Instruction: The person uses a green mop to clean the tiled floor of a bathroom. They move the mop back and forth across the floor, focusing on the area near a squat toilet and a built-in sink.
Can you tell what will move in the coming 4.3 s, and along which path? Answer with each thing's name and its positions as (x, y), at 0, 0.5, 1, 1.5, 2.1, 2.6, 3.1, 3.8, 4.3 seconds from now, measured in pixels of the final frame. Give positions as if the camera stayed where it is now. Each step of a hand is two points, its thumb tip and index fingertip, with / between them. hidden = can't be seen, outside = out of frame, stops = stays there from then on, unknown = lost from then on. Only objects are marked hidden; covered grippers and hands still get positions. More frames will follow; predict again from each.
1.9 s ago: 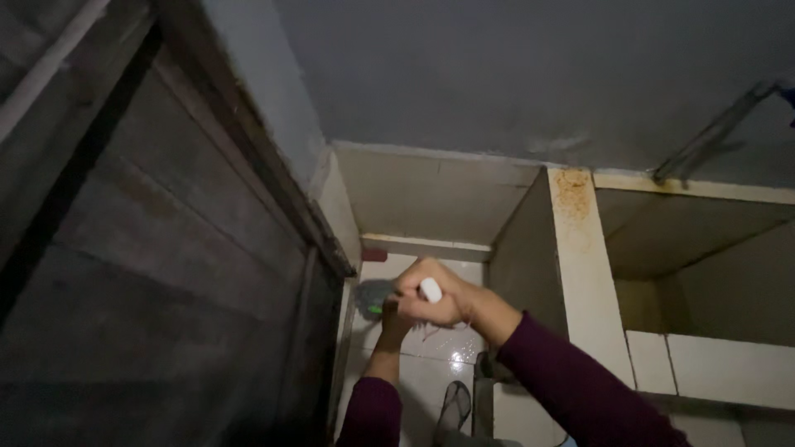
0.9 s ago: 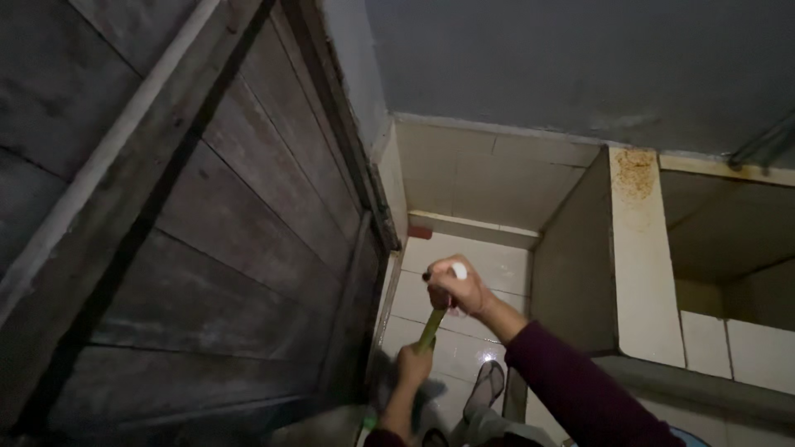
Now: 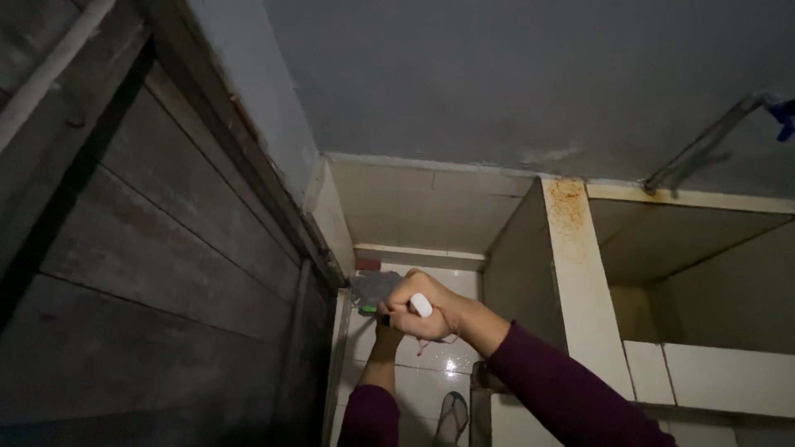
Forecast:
green-handled mop: (383, 307) (399, 342) (382, 419) (395, 338) (408, 318) (397, 404) (402, 367) (399, 320) (393, 413)
left hand: (418, 306)/(409, 293) (403, 342)/(406, 349) (387, 414)/(386, 423) (407, 328)/(414, 344) (419, 314)/(417, 316) (404, 397)/(398, 414) (402, 368)/(400, 377) (411, 312)/(402, 319) (399, 406)/(394, 420)
right hand: (397, 318)/(421, 315) (389, 318)/(422, 322) (371, 392)/(402, 391) (399, 334)/(424, 327) (418, 301)/(441, 306) (399, 361)/(419, 379) (403, 316)/(425, 343) (398, 298)/(412, 312) (393, 373)/(417, 386)

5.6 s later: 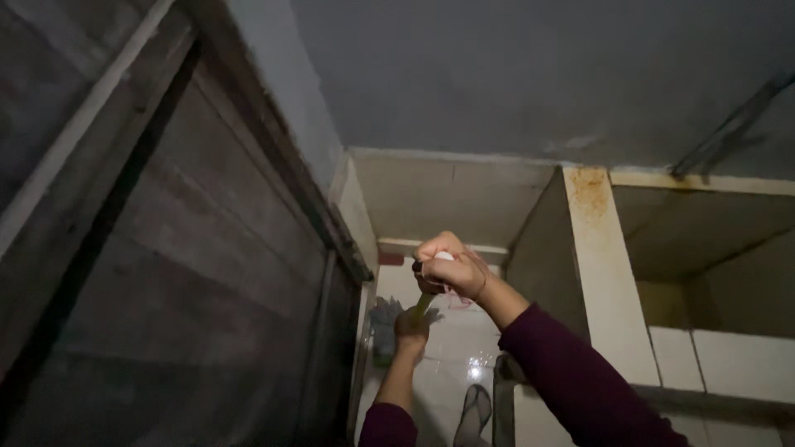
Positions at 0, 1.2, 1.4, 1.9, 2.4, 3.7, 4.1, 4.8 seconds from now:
green-handled mop: (422, 304) (414, 292) (412, 276) (427, 321) (409, 393) (425, 327) (408, 394) (419, 290)
left hand: (426, 311)/(432, 311) (433, 289)/(429, 292) (433, 279)/(434, 272) (430, 332)/(427, 339) (411, 392)/(412, 402) (430, 330)/(430, 333) (414, 395)/(413, 408) (440, 287)/(441, 285)
right hand: (426, 270)/(451, 273) (412, 288)/(432, 281) (417, 273)/(436, 271) (434, 281)/(456, 289) (404, 353)/(429, 365) (424, 294)/(448, 301) (400, 349)/(421, 364) (430, 285)/(452, 284)

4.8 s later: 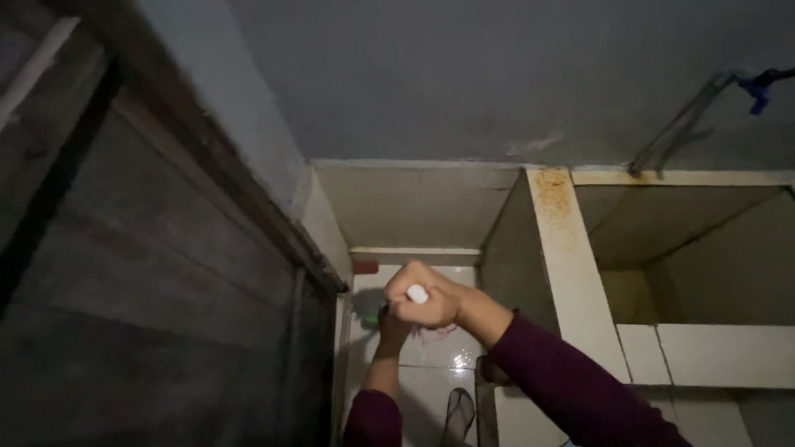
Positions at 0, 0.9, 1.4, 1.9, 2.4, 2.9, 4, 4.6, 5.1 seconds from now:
green-handled mop: (393, 309) (391, 374) (380, 383) (376, 307) (401, 328) (379, 418) (391, 313) (389, 418) (402, 365)
left hand: (415, 301)/(416, 298) (398, 377)/(399, 380) (388, 377)/(386, 388) (411, 299)/(404, 294) (407, 333)/(404, 339) (388, 410)/(389, 428) (405, 308)/(398, 316) (393, 414)/(394, 424) (404, 361)/(404, 370)
right hand: (401, 308)/(423, 304) (381, 340)/(400, 355) (364, 357)/(386, 365) (378, 316)/(401, 312) (394, 288)/(417, 300) (357, 378)/(382, 390) (377, 298)/(398, 305) (373, 389)/(394, 397) (392, 343)/(419, 353)

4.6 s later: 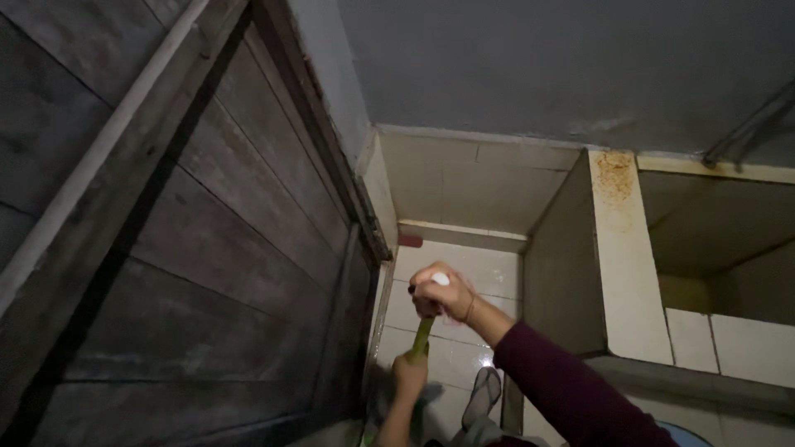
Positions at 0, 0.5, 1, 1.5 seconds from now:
green-handled mop: (422, 335) (439, 291) (436, 236) (434, 272)
left hand: (423, 345)/(423, 354) (438, 302)/(437, 311) (454, 244)/(455, 245) (440, 283)/(440, 288)
right hand: (417, 290)/(434, 299) (439, 249)/(461, 260) (445, 222)/(460, 226) (431, 224)/(455, 230)

